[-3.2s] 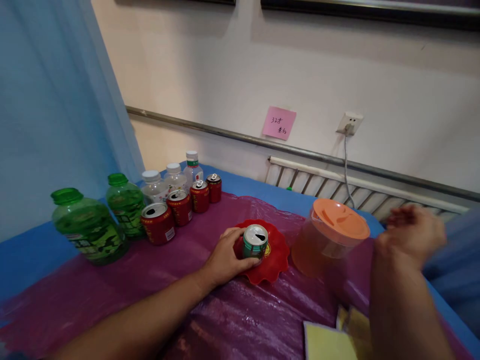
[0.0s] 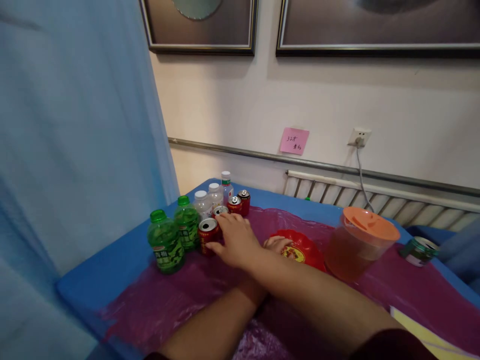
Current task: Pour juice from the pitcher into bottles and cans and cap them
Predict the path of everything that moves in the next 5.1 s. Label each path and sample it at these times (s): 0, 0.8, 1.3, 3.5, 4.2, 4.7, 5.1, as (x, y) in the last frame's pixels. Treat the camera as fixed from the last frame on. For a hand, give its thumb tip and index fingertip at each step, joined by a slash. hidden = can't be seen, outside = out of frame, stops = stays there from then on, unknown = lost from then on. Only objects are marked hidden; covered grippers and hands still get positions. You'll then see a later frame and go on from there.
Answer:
clear pitcher with orange lid: (360, 245) (360, 245) (360, 245) (351, 238) (342, 228) (347, 234) (347, 237)
red can: (209, 236) (289, 218) (307, 241) (293, 241) (292, 241) (296, 244) (296, 244)
right hand: (208, 246)/(215, 220) (285, 225)/(294, 202) (311, 249)/(308, 217) (393, 216)/(383, 226) (391, 194)/(386, 212) (381, 198)/(383, 214) (371, 200)/(375, 216)

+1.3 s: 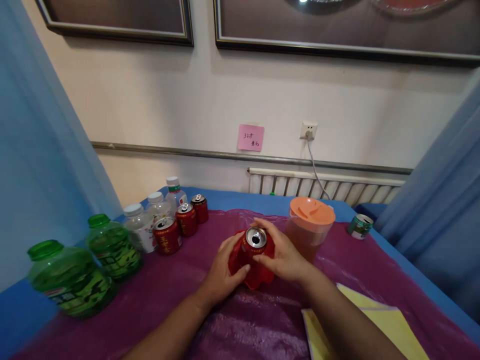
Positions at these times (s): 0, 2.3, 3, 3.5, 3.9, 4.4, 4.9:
clear pitcher with orange lid: (308, 228) (305, 232) (290, 225) (295, 231) (294, 235) (292, 238) (291, 240)
red can: (253, 248) (244, 249) (244, 250) (249, 251) stops
left hand: (249, 264)/(244, 235) (251, 263)/(243, 238) (252, 266)/(243, 240) (256, 271)/(246, 244) (256, 273)/(247, 246) (256, 274)/(248, 246) (258, 277)/(249, 247)
right hand: (257, 257)/(254, 222) (332, 207)/(327, 217) (321, 188)/(321, 206) (316, 193)/(321, 208) (308, 196)/(316, 210) (304, 199)/(314, 214) (301, 204)/(311, 217)

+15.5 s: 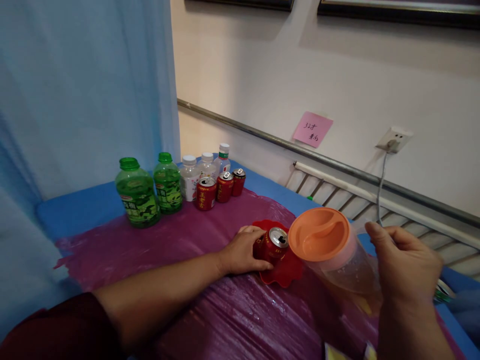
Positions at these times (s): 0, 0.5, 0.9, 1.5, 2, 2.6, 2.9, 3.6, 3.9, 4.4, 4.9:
clear pitcher with orange lid: (336, 258) (337, 259) (337, 259) (337, 259) (337, 259) (335, 259) (334, 260) (331, 256) (330, 242) (347, 241) (361, 241)
left hand: (272, 272)/(272, 239) (272, 273)/(272, 240) (272, 273)/(272, 240) (273, 273)/(272, 239) (272, 273)/(272, 238) (272, 272)/(272, 238) (272, 272)/(272, 238) (272, 272)/(272, 238) (272, 268)/(270, 234) (272, 264)/(271, 232) (272, 260)/(272, 230)

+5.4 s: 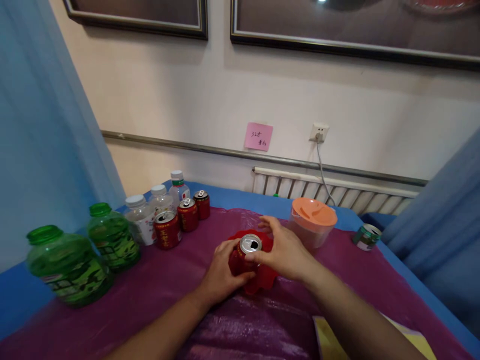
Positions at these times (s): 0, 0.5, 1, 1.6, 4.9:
red can: (246, 255) (259, 261) (372, 251) (383, 245) (378, 267)
left hand: (253, 275)/(245, 243) (257, 282)/(250, 243) (248, 259)/(246, 239) (243, 254)/(243, 238) (244, 261)/(246, 251)
right hand: (248, 256)/(259, 220) (254, 272)/(264, 244) (363, 246)/(376, 241) (373, 237)/(392, 240) (172, 223)/(181, 198)

